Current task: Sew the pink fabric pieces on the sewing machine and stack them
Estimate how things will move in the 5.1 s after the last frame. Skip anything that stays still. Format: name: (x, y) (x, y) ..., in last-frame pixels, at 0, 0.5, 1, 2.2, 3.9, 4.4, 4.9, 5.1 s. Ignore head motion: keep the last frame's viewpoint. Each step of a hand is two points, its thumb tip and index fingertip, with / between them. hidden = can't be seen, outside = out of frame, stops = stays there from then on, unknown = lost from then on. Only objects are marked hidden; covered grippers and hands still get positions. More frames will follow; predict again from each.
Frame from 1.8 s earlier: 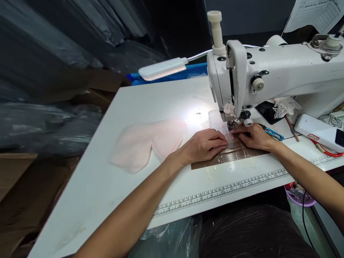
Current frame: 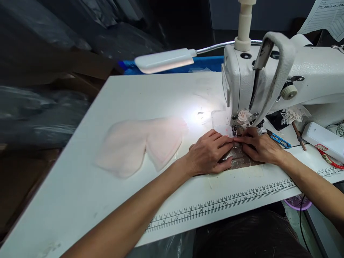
sheer pink fabric piece: (230, 140) (227, 133) (223, 123) (217, 117) (212, 121) (218, 123) (222, 129) (222, 132)
left hand: (231, 155)/(235, 147) (230, 151)/(234, 140) (229, 148)/(233, 136) (230, 145)/(233, 125) (202, 116)/(206, 112) (215, 127)/(214, 116) (228, 135)/(226, 126) (223, 129)/(224, 125)
right hand: (241, 144)/(232, 140) (241, 144)/(231, 140) (245, 132)/(243, 140) (249, 131)/(248, 136) unknown

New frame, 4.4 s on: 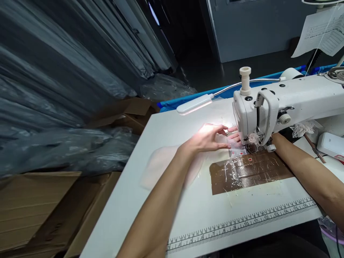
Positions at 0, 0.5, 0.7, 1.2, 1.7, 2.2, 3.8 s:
sheer pink fabric piece: (232, 142) (236, 147) (237, 149) (237, 148) (237, 147) (235, 145) (236, 144)
blue thread snips: (292, 153) (292, 153) (291, 152) (286, 156) (247, 151) stops
left hand: (230, 146)/(228, 136) (242, 151)/(240, 143) (237, 146)/(237, 142) (236, 149)/(234, 136) (243, 156)/(242, 140) (242, 154)/(241, 138) (243, 153)/(240, 136)

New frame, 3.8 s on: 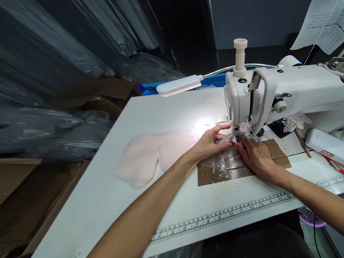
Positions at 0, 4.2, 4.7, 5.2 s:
sheer pink fabric piece: (226, 136) (203, 115) hidden hidden
blue thread snips: (235, 143) (279, 146) stops
left hand: (233, 145)/(232, 128) (195, 109)/(194, 107) (130, 145)/(134, 145) (160, 153)/(165, 154)

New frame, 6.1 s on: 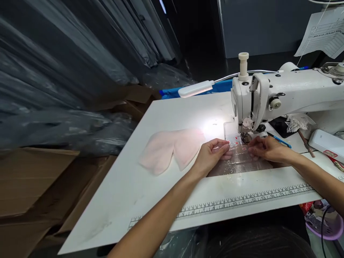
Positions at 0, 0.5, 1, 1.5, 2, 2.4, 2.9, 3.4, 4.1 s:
left hand: (234, 146)/(228, 145) (225, 139)/(218, 145) (224, 143)/(219, 137) (235, 160)/(236, 153) (232, 156)/(227, 145) (231, 152)/(223, 142) stops
right hand: (246, 151)/(248, 148) (247, 137)/(249, 143) unknown

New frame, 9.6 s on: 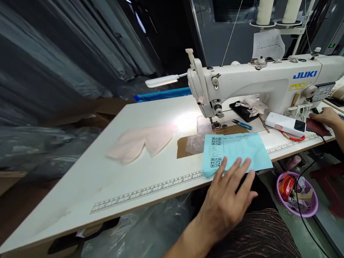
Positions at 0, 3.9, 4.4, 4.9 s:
light blue paper ticket with QR codes: (236, 153) hidden (209, 145) (208, 147)
black marker pen: hidden (255, 135) (240, 140) (228, 152)

